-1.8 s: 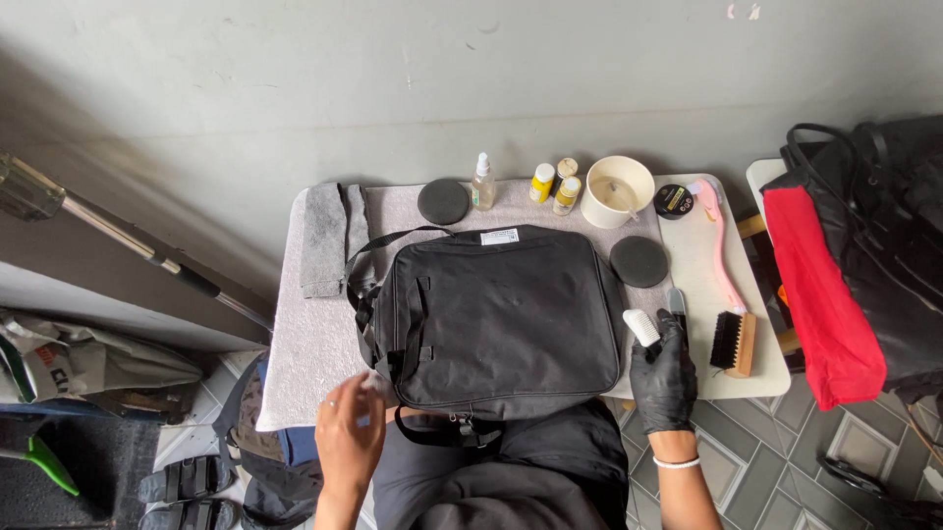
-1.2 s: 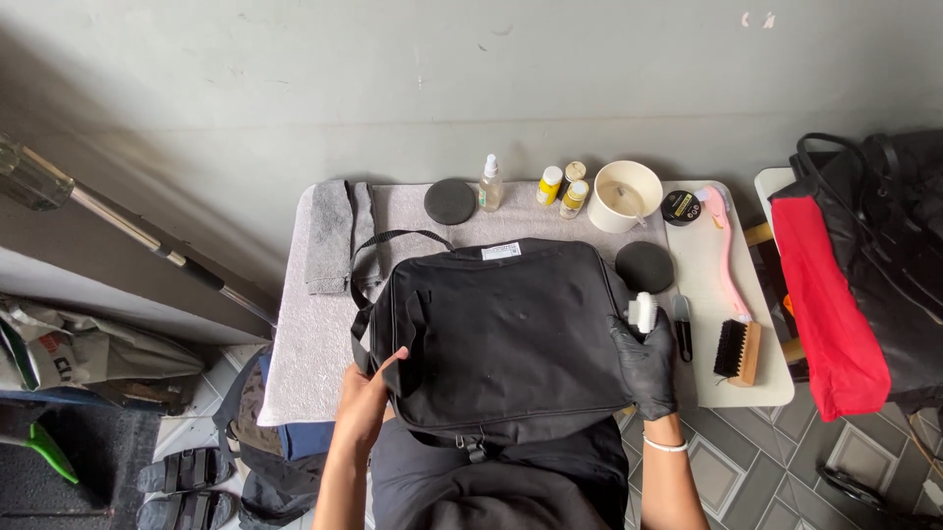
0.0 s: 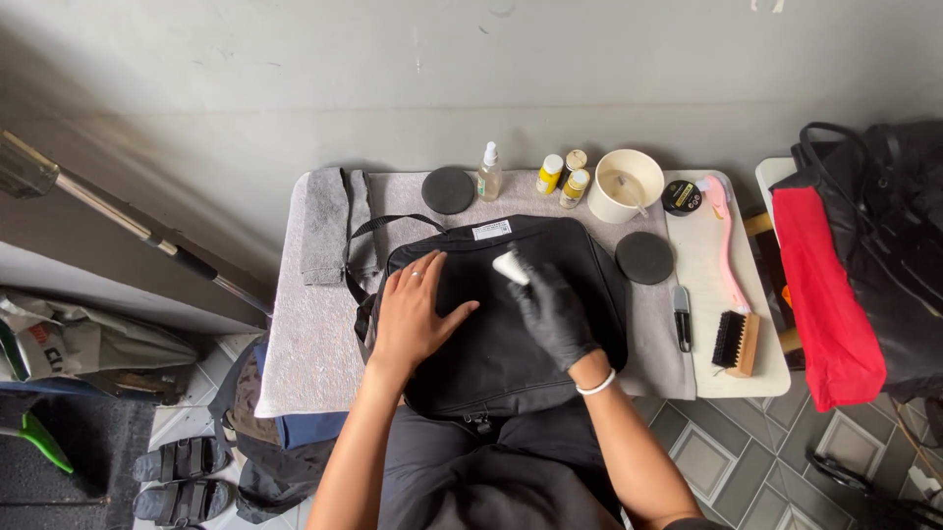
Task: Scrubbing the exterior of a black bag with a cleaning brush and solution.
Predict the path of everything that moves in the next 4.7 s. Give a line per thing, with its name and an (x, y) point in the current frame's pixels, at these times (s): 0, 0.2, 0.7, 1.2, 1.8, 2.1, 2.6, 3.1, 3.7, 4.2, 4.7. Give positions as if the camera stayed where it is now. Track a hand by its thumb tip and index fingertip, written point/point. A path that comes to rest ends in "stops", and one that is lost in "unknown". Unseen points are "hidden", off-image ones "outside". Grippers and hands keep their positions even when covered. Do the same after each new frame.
small white cleaning brush: (511, 268) (504, 280) (561, 232) (496, 240) (451, 257) (456, 257) (420, 254) (404, 277) (402, 274) (403, 263) (417, 260)
left hand: (473, 307)/(443, 256) (482, 318)/(440, 258) (480, 310)/(437, 251) (476, 308)/(426, 251) (443, 286)/(403, 251) (440, 287)/(397, 252) (435, 291)/(393, 266) (416, 308)/(401, 298) stops
right hand: (514, 285)/(517, 269) (507, 292)/(505, 268) (562, 244)/(568, 215) (501, 254)/(500, 223) (451, 269)/(447, 240) (455, 268)/(452, 240) (422, 265)/(418, 240) (403, 283)/(390, 259) (400, 280)/(389, 260) (404, 272)/(395, 254) (423, 270)/(413, 251)

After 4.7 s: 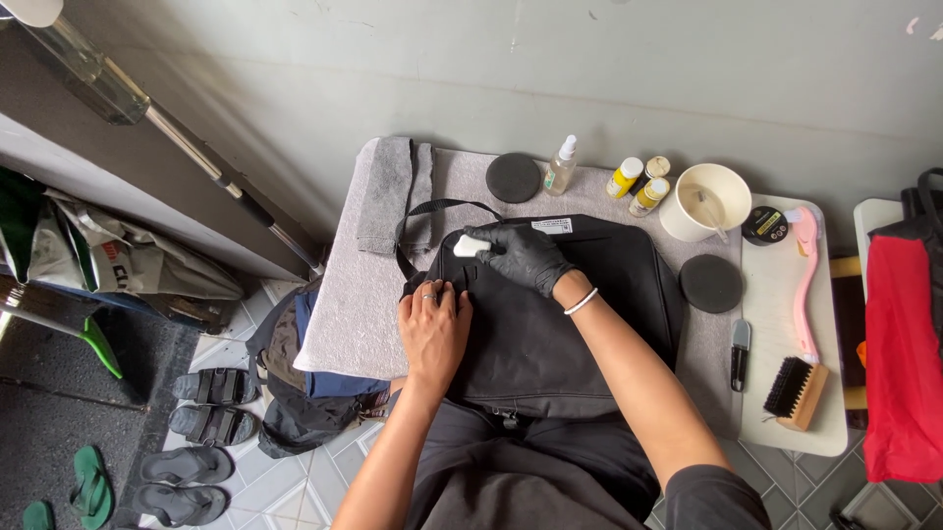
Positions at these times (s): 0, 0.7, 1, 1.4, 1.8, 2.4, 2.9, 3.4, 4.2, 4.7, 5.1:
small white cleaning brush: (471, 246) (509, 246) (523, 267) (533, 268) (591, 256) (533, 267) (595, 256) (519, 271) (549, 268) (605, 251) (560, 244)
left hand: (463, 293)/(450, 287) (475, 296)/(448, 287) (477, 299)/(448, 287) (480, 298)/(450, 288) (485, 294)/(458, 280) (544, 310)/(515, 236) (543, 310)/(514, 235) (540, 321)/(513, 236) (548, 323)/(514, 236) (547, 320)/(512, 242) (548, 322)/(512, 244)
right hand: (475, 257)/(468, 235) (514, 258)/(509, 236) (525, 282)/(524, 262) (536, 276)/(535, 254) (606, 264)/(605, 245) (542, 284)/(533, 258) (601, 269)/(597, 250) (523, 289)/(520, 266) (548, 284)/(551, 256) (608, 268)/(609, 240) (562, 259)/(562, 232)

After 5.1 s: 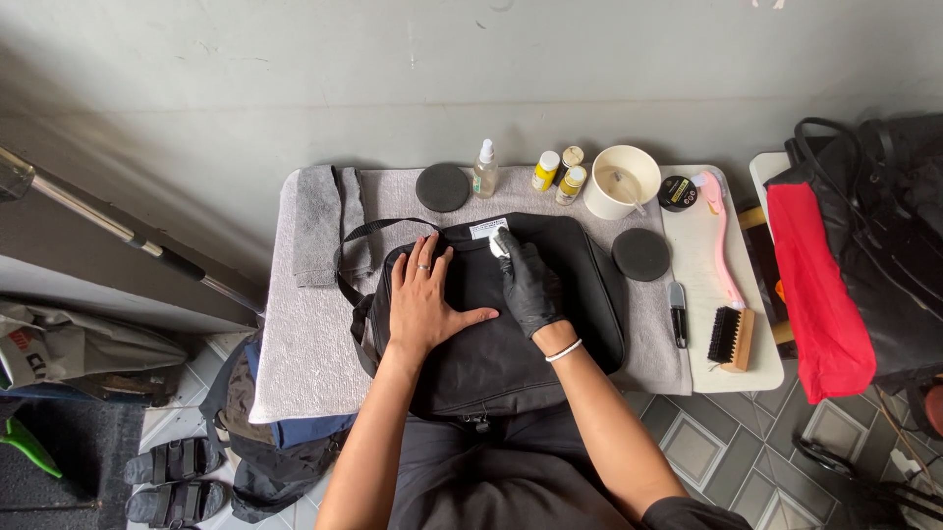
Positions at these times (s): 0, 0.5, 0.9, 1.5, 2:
small white cleaning brush: (498, 243) (573, 231) (558, 250) (625, 256) (628, 271)
right hand: (503, 257)/(498, 231) (573, 241)/(576, 218) (560, 269)/(558, 239) (628, 271)/(636, 246) (632, 295)/(640, 266)

